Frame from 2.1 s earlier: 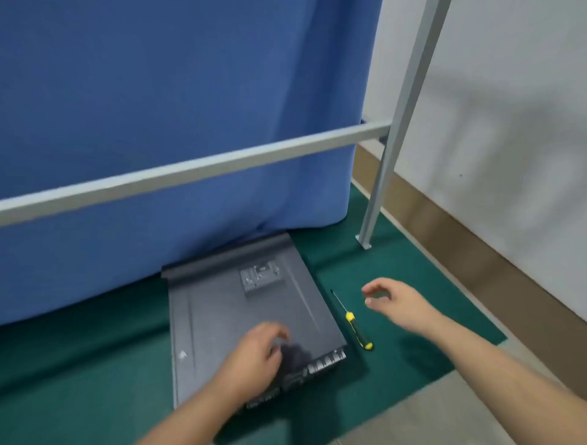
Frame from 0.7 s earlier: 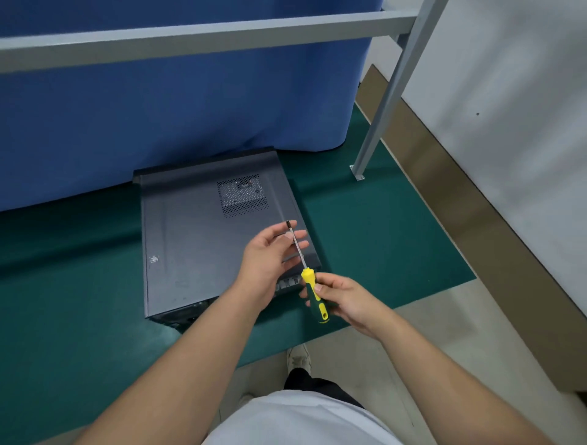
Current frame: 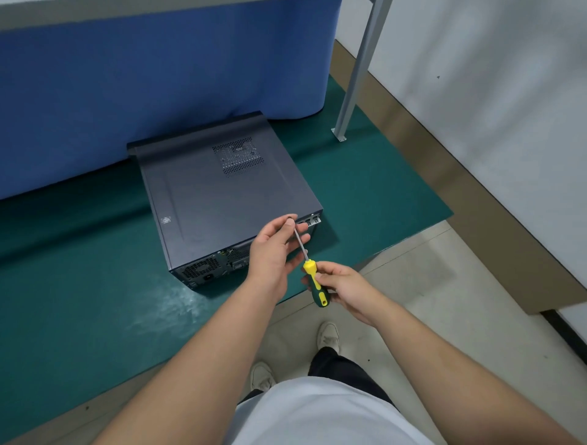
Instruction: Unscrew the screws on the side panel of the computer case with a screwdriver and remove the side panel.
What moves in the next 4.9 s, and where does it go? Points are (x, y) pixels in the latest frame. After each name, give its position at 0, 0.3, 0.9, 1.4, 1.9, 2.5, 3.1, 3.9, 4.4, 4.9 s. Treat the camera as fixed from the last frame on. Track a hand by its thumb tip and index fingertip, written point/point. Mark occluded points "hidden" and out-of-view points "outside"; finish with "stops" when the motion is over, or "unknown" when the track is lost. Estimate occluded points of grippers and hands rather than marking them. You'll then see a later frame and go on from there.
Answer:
yellow and green screwdriver: (310, 266) (325, 263) (339, 256) stops
left hand: (290, 223)/(296, 219) (304, 220)/(309, 218) (319, 224)/(317, 220) (318, 223)/(316, 221) (318, 222)/(316, 220) (323, 231)/(320, 231) (329, 227)/(323, 234) (334, 235)/(332, 242) (336, 235)/(330, 241) (315, 217)/(316, 219)
right hand: (316, 274)/(305, 268) (330, 272)/(319, 268) (342, 264)/(336, 265) (344, 261)/(336, 261) (335, 262)/(336, 259) (334, 259)/(335, 266) (330, 268)/(343, 263) (345, 257)/(333, 271) (342, 258)/(333, 272) (339, 263)/(339, 269)

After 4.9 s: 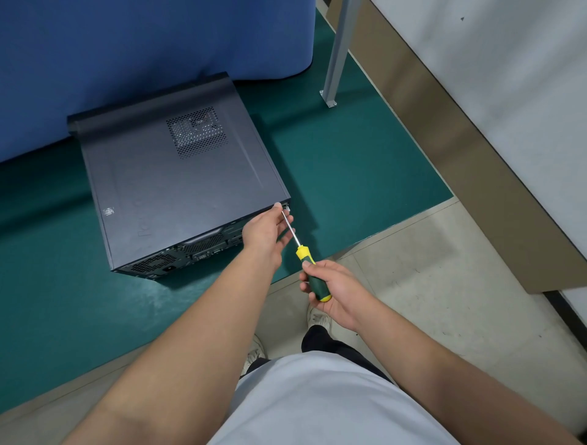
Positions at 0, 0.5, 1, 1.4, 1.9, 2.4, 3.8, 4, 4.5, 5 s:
yellow and green screwdriver: (304, 253) (304, 254) (303, 254) (303, 256) (295, 231) (245, 177) (287, 94) (279, 90) (206, 203) (184, 315)
small silver screw: (280, 206) (280, 206) hidden hidden hidden hidden (279, 106) stops
left hand: (280, 208)/(282, 210) (278, 207)/(282, 210) (282, 206)/(284, 212) (282, 210)/(287, 210) (250, 201)/(251, 202) (226, 207)/(222, 206) (227, 105)/(225, 87) (225, 101)/(224, 88) (162, 168)/(169, 165) (152, 272)/(153, 268)
right hand: (302, 265)/(303, 270) (301, 264)/(306, 268) (299, 265)/(303, 266) (302, 265)/(306, 270) (277, 236)/(286, 246) (227, 199)/(233, 200) (283, 102)/(285, 107) (271, 95)/(277, 99) (202, 218)/(205, 224) (180, 319)/(184, 330)

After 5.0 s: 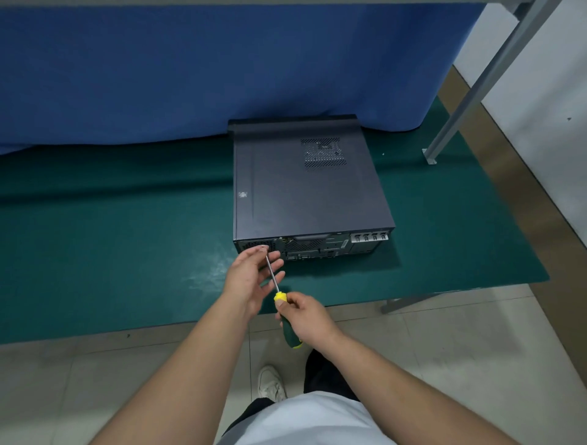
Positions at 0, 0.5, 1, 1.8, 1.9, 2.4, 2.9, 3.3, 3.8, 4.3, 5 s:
yellow and green screwdriver: (281, 297) (289, 291) (289, 290) (286, 289) (286, 289) (290, 289) (288, 290) (284, 290) (285, 290) (289, 291) (291, 293)
left hand: (266, 252)/(267, 249) (282, 247)/(282, 244) (281, 245)/(281, 244) (293, 259)/(280, 260) (297, 262)/(281, 260) (291, 263)/(284, 260) (296, 264)/(285, 265) (281, 268)/(290, 265) (287, 270)/(290, 270) (285, 239)/(282, 245) (279, 243)/(285, 243)
right hand: (277, 300)/(277, 312) (286, 293)/(283, 296) (284, 292)/(284, 296) (280, 289)/(294, 293) (280, 290)/(297, 291) (283, 292)/(271, 307) (271, 304)/(278, 305) (281, 296)/(268, 304) (280, 293)/(271, 305) (276, 297)/(281, 303) (279, 301)/(290, 299)

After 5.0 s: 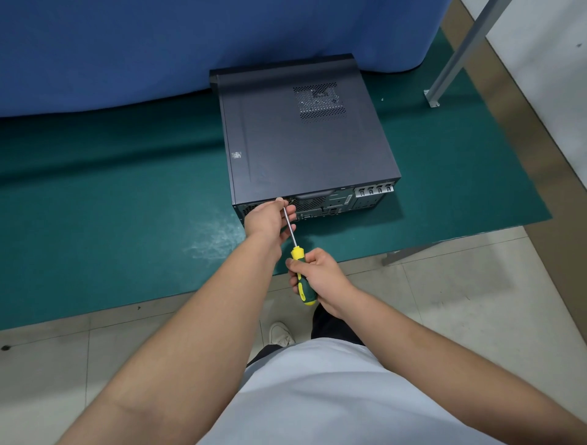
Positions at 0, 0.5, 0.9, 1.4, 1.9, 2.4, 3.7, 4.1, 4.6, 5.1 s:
yellow and green screwdriver: (298, 253) (328, 198) (351, 143) (411, 98) (394, 92) (398, 91) (415, 102) stops
small silver screw: (283, 202) (324, 167) (357, 140) (396, 108) (390, 103) (385, 98) stops
left hand: (280, 204)/(287, 203) (289, 180)/(289, 185) (331, 153)/(324, 154) (379, 108)/(372, 104) (364, 90)/(360, 77) (364, 89)/(360, 77) (367, 86)/(362, 74) (333, 144)/(326, 124) (313, 200)/(294, 146) (307, 206)/(295, 153)
right hand: (287, 262)/(297, 259) (306, 199)/(316, 204) (336, 147)/(336, 152) (402, 106)/(400, 110) (395, 94)/(393, 98) (397, 96)/(400, 98) (404, 107)/(415, 99) (356, 146)/(356, 117) (329, 198)/(327, 139) (331, 199)/(328, 144)

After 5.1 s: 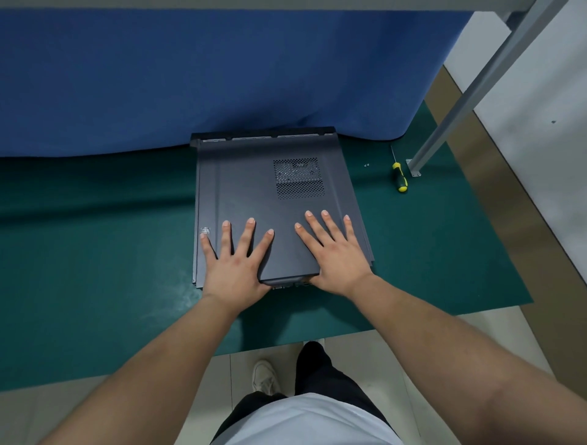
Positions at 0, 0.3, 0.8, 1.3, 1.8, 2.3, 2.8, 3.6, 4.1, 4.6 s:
gray vented side panel: (278, 206) (278, 205) (281, 199) (314, 190) (396, 197) (401, 180) (429, 248) (418, 256) (417, 249) (418, 248)
left hand: (276, 284)/(266, 228) (281, 280)/(267, 222) (276, 263)/(261, 210) (328, 227)/(323, 196) (549, 52)/(477, 123) (392, 170)/(399, 149) (396, 237)/(386, 214) (377, 256)/(360, 247) (385, 261)/(375, 244) (379, 276)/(393, 251)
right hand: (301, 277)/(301, 221) (299, 275)/(299, 219) (347, 198)/(352, 194) (390, 191)/(378, 176) (481, 198)/(439, 163) (429, 201)/(418, 190) (493, 261)/(495, 280) (481, 273)/(485, 276) (474, 268)/(484, 267) (435, 273)/(443, 247)

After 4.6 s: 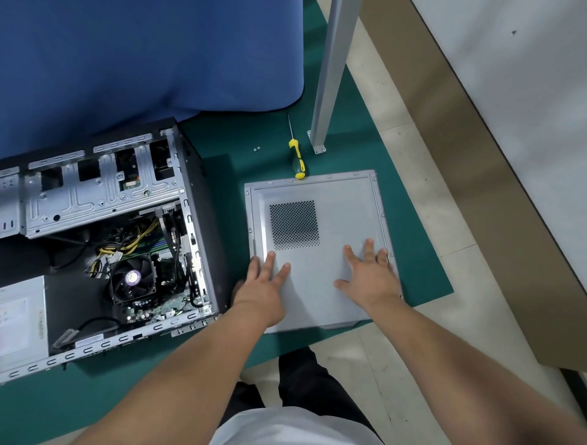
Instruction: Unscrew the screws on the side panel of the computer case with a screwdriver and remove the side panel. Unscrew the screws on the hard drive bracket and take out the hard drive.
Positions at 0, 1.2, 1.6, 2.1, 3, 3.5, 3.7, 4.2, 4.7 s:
yellow and green screwdriver: (294, 146) (294, 146) (294, 146) (294, 146) (294, 146) (292, 152) (269, 162) (124, 228) (123, 210)
desktop computer case: (101, 248) (109, 259) (107, 285) (104, 302) (95, 293) stops
left hand: (262, 302)/(286, 261) (37, 240)/(84, 188) (29, 266)/(87, 215) (42, 280)/(76, 230) (102, 185)/(96, 160) (102, 184)/(96, 159) (105, 188)/(98, 161) (86, 224)/(100, 207) (93, 245)/(100, 233)
right hand: (338, 279)/(349, 243) (198, 253)/(203, 208) (195, 278)/(201, 237) (196, 293)/(199, 256) (283, 174)/(286, 156) (285, 177)/(283, 167) (260, 192)/(252, 180) (142, 231)/(124, 230) (98, 195)/(116, 170)

